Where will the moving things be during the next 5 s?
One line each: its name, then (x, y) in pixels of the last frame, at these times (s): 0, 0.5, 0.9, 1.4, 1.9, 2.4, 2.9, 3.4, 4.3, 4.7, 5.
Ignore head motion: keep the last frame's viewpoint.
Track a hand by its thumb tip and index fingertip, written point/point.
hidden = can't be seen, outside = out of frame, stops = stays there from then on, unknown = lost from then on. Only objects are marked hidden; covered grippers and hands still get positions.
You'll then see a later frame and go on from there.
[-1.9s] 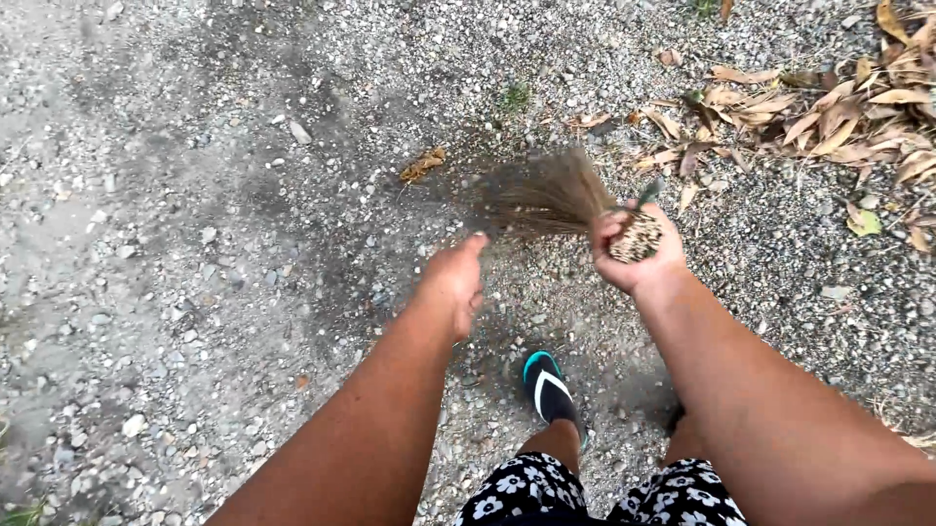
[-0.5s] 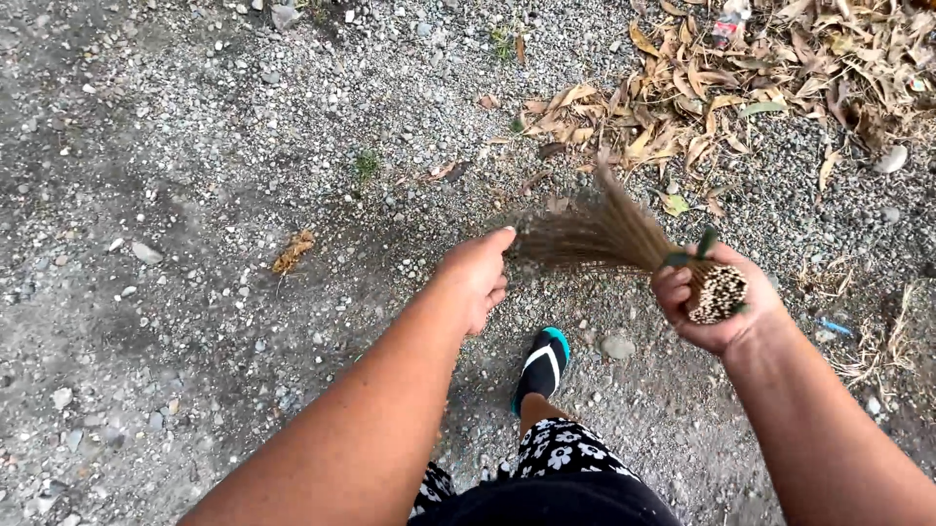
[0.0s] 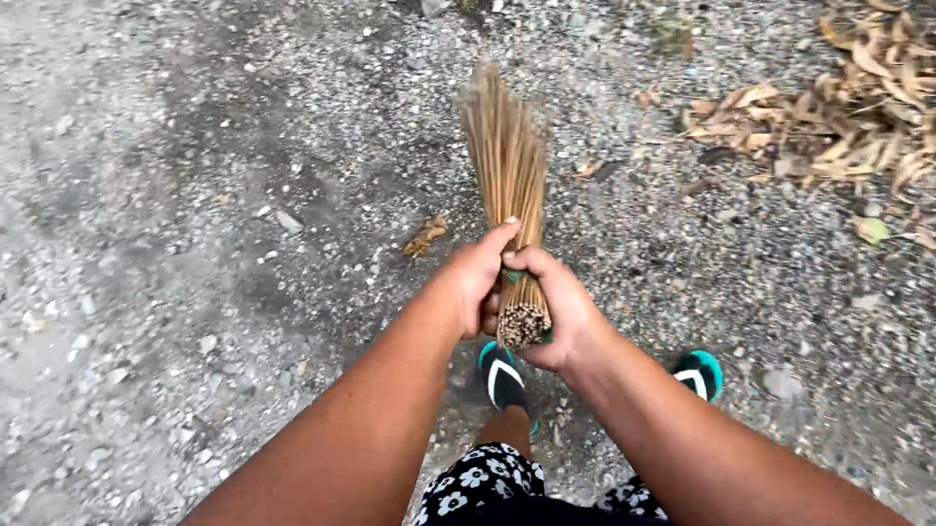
stick broom with green binding: (513, 205) (568, 230) (651, 157) (889, 133) outside outside outside outside outside outside outside
left hand: (511, 226)/(519, 258) (440, 262)/(439, 274) (577, 200)/(567, 219) (708, 155)/(681, 173) (840, 95)/(797, 122) outside/(923, 88) outside outside outside outside outside
right hand: (514, 257)/(501, 267) (616, 232)/(611, 240) (660, 197)/(643, 208) (825, 198)/(811, 206) outside outside outside outside outside outside outside

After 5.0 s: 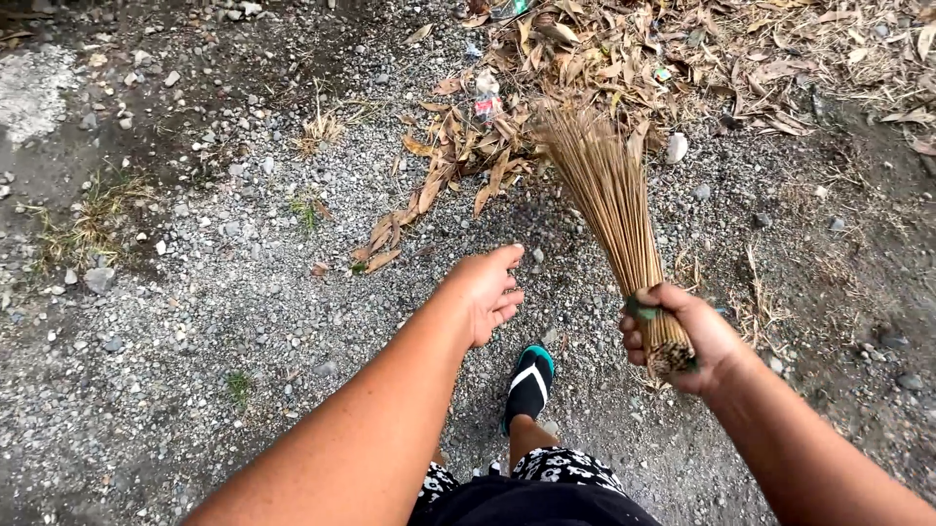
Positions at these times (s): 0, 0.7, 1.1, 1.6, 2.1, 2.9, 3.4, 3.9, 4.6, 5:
stick broom with green binding: (622, 234) (522, 232) (272, 284) (431, 178) (282, 262) (356, 152) (419, 108) (536, 12) (529, 10) outside
left hand: (521, 247)/(520, 261) (457, 238)/(459, 252) (273, 222)/(290, 230) (274, 254)/(280, 262) (198, 270)/(209, 280) (235, 227)/(241, 239) (343, 96)/(351, 123) (429, 44)/(419, 73) (459, 40)/(453, 71) outside/(390, 19)
right hand: (642, 291)/(632, 298) (530, 255)/(513, 258) (297, 319)/(289, 335) (446, 216)/(439, 224) (328, 250)/(321, 258) (386, 155)/(376, 168) (470, 89)/(452, 90) (558, 46)/(542, 59) (541, 47)/(535, 66) (492, 11)/(490, 29)

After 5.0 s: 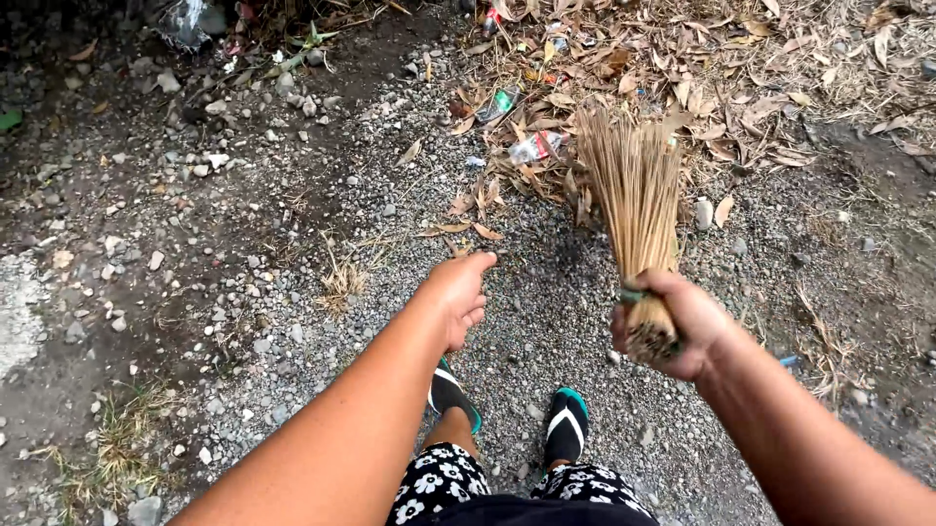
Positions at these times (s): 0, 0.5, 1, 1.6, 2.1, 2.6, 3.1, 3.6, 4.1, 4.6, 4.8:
stick broom with green binding: (641, 234) (471, 229) (385, 162) (417, 70) (455, 45) (371, 52) outside outside outside outside outside
crushed clear bottle with red label: (535, 148) (535, 148) (535, 148) (598, 72) (614, 78) stops
left hand: (494, 253)/(480, 259) (371, 233)/(374, 242) (370, 178)/(368, 193) (365, 76)/(367, 99) (356, 53)/(361, 76) (288, 15)/(299, 40) outside outside outside outside outside
right hand: (635, 279)/(629, 288) (527, 217)/(518, 217) (411, 178)/(404, 191) (404, 94)/(403, 108) (443, 74)/(437, 84) (387, 59)/(379, 75) outside/(381, 7) outside outside outside outside

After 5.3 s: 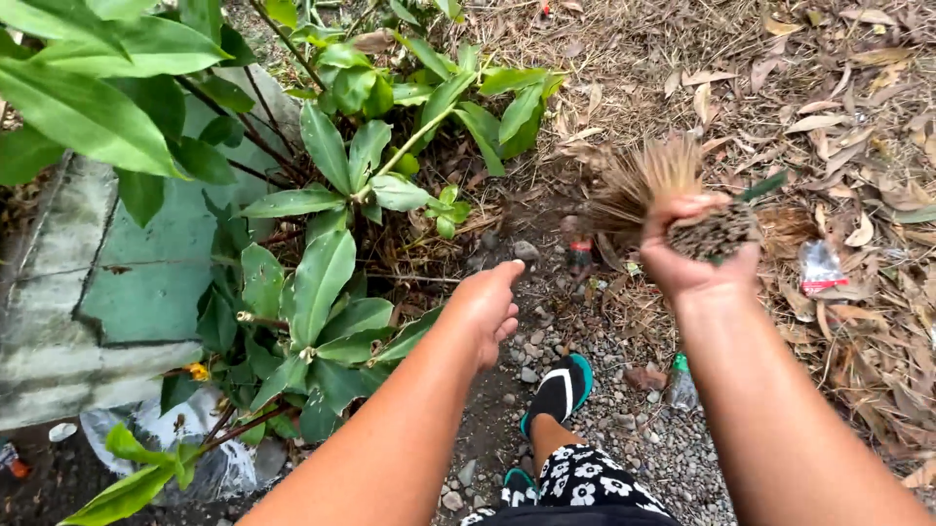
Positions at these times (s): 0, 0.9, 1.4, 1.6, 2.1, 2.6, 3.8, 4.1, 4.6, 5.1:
stick broom with green binding: (670, 202) (650, 307) outside outside outside outside outside outside outside outside
slim cola bottle with red label: (579, 251) (601, 249) (611, 249) (611, 249) (611, 249) (611, 249) hidden hidden hidden hidden
left hand: (517, 265)/(512, 276) (576, 253)/(568, 270) (818, 384)/(783, 386) (895, 435)/(848, 434) outside outside outside outside outside outside
right hand: (715, 194)/(714, 200) (653, 329)/(634, 333) outside outside outside outside outside outside outside outside

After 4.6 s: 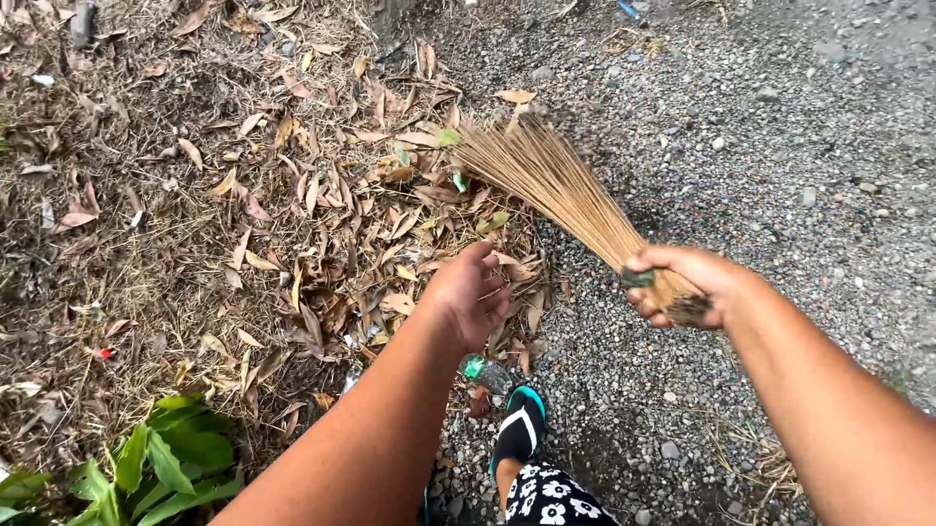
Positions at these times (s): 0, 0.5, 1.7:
stick broom with green binding: (585, 216) (605, 380) outside
left hand: (487, 241)/(501, 258) (518, 317)/(524, 336) outside
right hand: (634, 261)/(633, 271) (631, 433)/(626, 437) outside

